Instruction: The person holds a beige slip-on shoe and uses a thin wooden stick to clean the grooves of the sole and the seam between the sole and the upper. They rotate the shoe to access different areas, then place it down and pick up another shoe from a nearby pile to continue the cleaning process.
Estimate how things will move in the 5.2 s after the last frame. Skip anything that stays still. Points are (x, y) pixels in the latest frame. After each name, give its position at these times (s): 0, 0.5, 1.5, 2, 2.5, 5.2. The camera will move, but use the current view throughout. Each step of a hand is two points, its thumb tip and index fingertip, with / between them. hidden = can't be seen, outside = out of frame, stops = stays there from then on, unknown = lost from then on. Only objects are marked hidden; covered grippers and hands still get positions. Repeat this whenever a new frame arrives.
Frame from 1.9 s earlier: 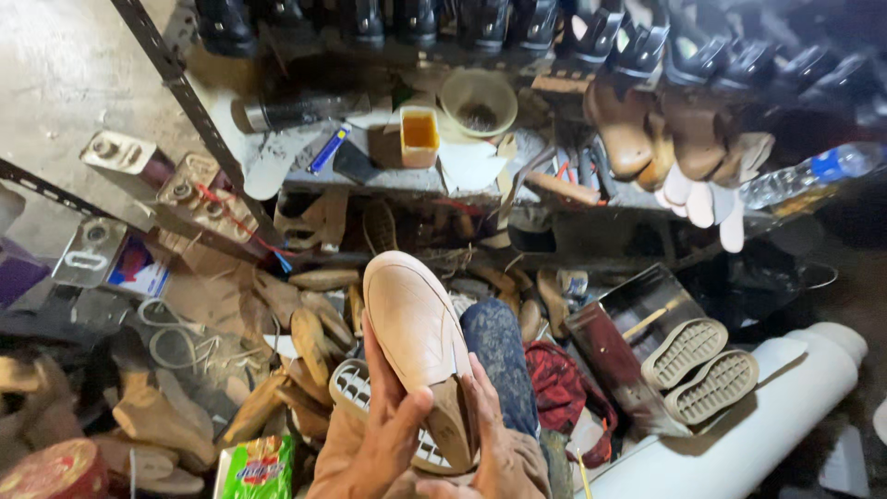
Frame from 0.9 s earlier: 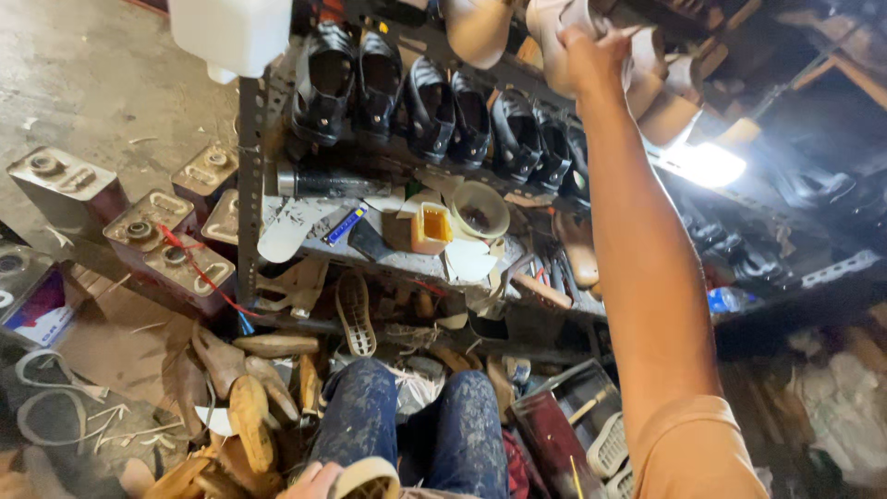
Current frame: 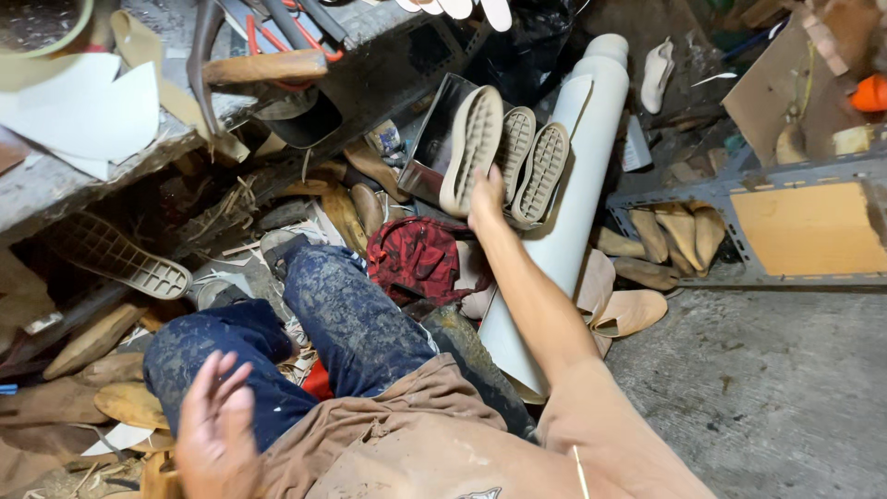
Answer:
beige rubber sole with grid pattern: (471, 150) (476, 130) (473, 130) (474, 132) (464, 125) (464, 125)
left hand: (241, 400)/(216, 364) (177, 444)/(165, 410) (178, 448)/(171, 411) (186, 440)/(170, 414) (96, 320)/(88, 329) unknown
right hand: (479, 172)/(482, 160) (487, 153)/(491, 142) (484, 162)/(481, 155) (479, 150)/(485, 152) (323, 276)/(318, 240) (495, 200)/(505, 195)

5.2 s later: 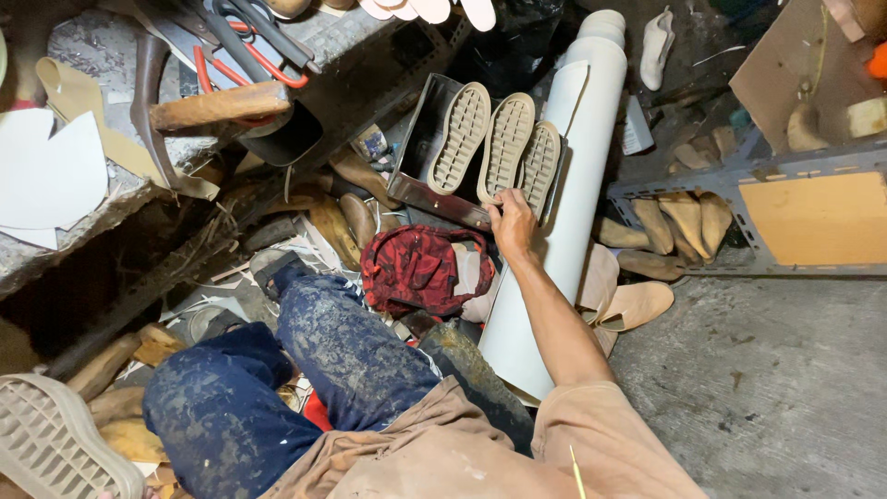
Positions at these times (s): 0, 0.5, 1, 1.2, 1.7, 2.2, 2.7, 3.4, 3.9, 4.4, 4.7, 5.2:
beige slip-on shoe upper on a wooden last: hidden hidden hidden hidden hidden hidden (227, 475) outside outside outside (318, 413) (220, 400)
beige rubber sole with grid pattern: hidden hidden (26, 478) outside outside outside outside outside outside outside (315, 407) (292, 313)
right hand: (489, 214)/(499, 209) (486, 218)/(492, 214) (460, 221)/(459, 208) (354, 280)/(342, 269) unknown

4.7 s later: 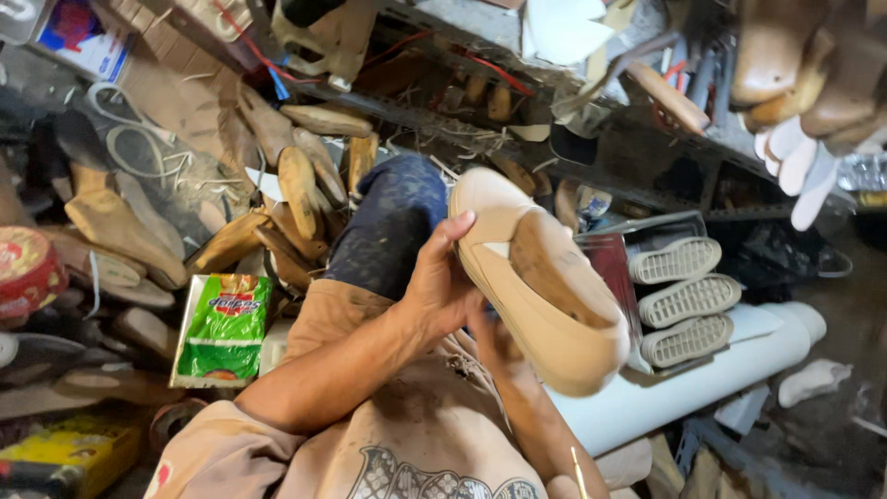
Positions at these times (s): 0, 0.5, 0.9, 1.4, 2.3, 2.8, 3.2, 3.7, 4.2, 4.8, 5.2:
beige slip-on shoe upper on a wooden last: (543, 284) (494, 215) (521, 204) (517, 242) (426, 262) (407, 271) (441, 282) (494, 274) (487, 265) (484, 275) (478, 290)
beige rubber sole with grid pattern: (488, 284) (548, 220) (565, 206) (555, 247) (450, 281) (407, 300) (442, 311) (497, 338) (491, 323) (494, 344) (482, 364)
left hand: (474, 219)/(506, 225) (483, 242)/(466, 171) (531, 237)/(524, 177) (525, 285)/(530, 224) (370, 341)/(374, 261) (368, 330)/(371, 264) (371, 327)/(381, 256) (479, 362)/(480, 319) (474, 336)/(467, 309) (477, 359)/(453, 260) (465, 369)/(450, 274)
right hand: (468, 315)/(487, 274) (471, 268)/(495, 225) (557, 223)/(555, 181) (610, 195)/(539, 163) (387, 346)/(387, 288) (422, 310)/(449, 238) (499, 323)/(503, 269) (495, 357)/(538, 327) (486, 333)/(521, 312) (498, 372)/(559, 271) (502, 366)/(577, 288)

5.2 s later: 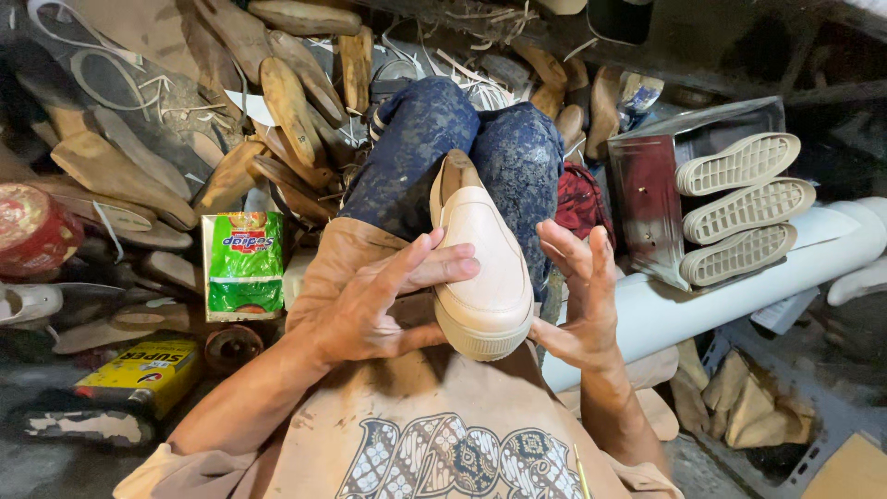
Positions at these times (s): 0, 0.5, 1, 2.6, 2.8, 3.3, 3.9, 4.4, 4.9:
beige slip-on shoe upper on a wooden last: (480, 249) (495, 247) (495, 251) (463, 266) (457, 264) (470, 271) (473, 273) (465, 260) (461, 257)
beige rubber sole with grid pattern: (485, 338) (501, 336) (493, 334) (467, 349) (456, 347) (465, 358) (470, 358) (465, 352) (455, 352)
thin wooden stick: (582, 471) (582, 471) (582, 471) (582, 471) (582, 471) (582, 471) (556, 423) (560, 395) (553, 389)
left hand: (465, 346)/(436, 246) (488, 349)/(491, 286) (480, 341)/(467, 262) (454, 352)/(383, 267) (437, 351)/(366, 265) (450, 362)/(383, 291) (466, 371)/(437, 307) (459, 376)/(438, 297) (450, 370)/(430, 294)
right hand: (514, 326)/(605, 240) (503, 350)/(556, 341) (495, 359)/(587, 287) (486, 368)/(596, 290) (477, 356)/(585, 283) (514, 349)/(620, 262) outside/(575, 486) (557, 428)/(531, 390) (547, 404)/(518, 375)

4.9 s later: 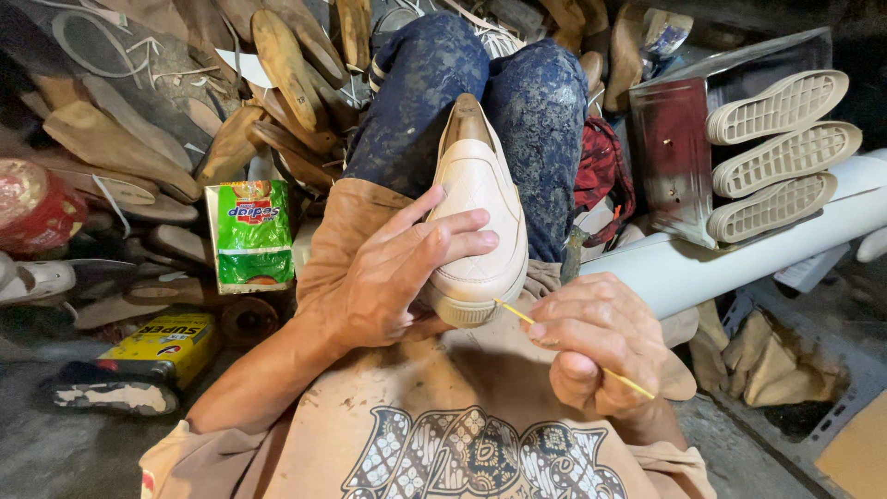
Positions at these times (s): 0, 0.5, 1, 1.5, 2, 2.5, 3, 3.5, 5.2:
beige slip-on shoe upper on a wooden last: (477, 205) (454, 194) (433, 186) (416, 185) (408, 180) (396, 183) stops
beige rubber sole with grid pattern: (473, 310) (437, 299) (425, 280) (429, 255) (429, 235) (419, 233) stops
thin wooden stick: (575, 349) (535, 325) (509, 290) (506, 246) (519, 311) (482, 383) (444, 313) (480, 283) (490, 282)
left hand: (467, 331)/(443, 245) (437, 327)/(385, 239) (405, 320)/(339, 229) (381, 317)/(301, 229) (356, 303)/(264, 215) (350, 312)/(265, 228) (358, 301)/(294, 230) (351, 296)/(284, 224) (325, 285)/(263, 215)
right hand: (575, 364)/(541, 334) (548, 330)/(512, 312) (526, 286)/(490, 280) (521, 238)/(490, 240) (516, 301)/(492, 281) (465, 392)/(455, 356) (420, 314)/(391, 295) (465, 283)/(440, 267) (491, 284)/(471, 265)

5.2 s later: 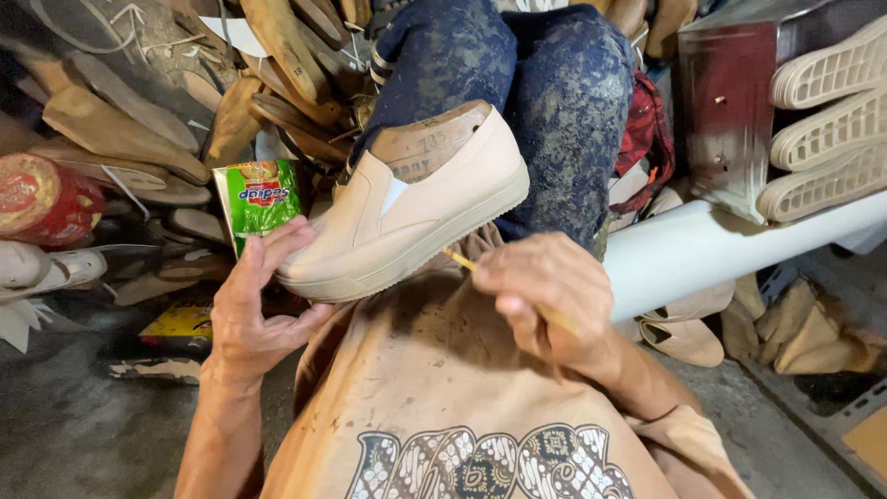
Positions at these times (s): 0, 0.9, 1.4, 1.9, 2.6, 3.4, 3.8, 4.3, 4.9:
beige slip-on shoe upper on a wooden last: (402, 198) (411, 199) (415, 198) (416, 198) (413, 195) (497, 271) (469, 310) (532, 318) (502, 373)
beige rubber sole with grid pattern: (423, 249) (428, 251) (431, 252) (432, 249) (430, 244) (508, 354) (482, 393) (551, 406) (516, 458)
thin wooden stick: (510, 290) (531, 238) (533, 236) (558, 216) (588, 185) (625, 328) (575, 308) outside (651, 493)
left hand: (333, 303)/(253, 253) (342, 302)/(262, 262) (346, 300)/(270, 263) (347, 283)/(270, 243) (342, 278)/(265, 231) (484, 348)/(437, 259) (495, 429)/(450, 310) (575, 424)/(585, 321) (522, 465)/(498, 372)
right hand: (507, 329)/(486, 299) (524, 249)/(508, 235) (531, 246)/(512, 237) (562, 222)/(537, 214) (597, 186)/(565, 188) (624, 385)/(594, 318) (526, 387)/(561, 301) outside/(650, 457) outside/(606, 443)

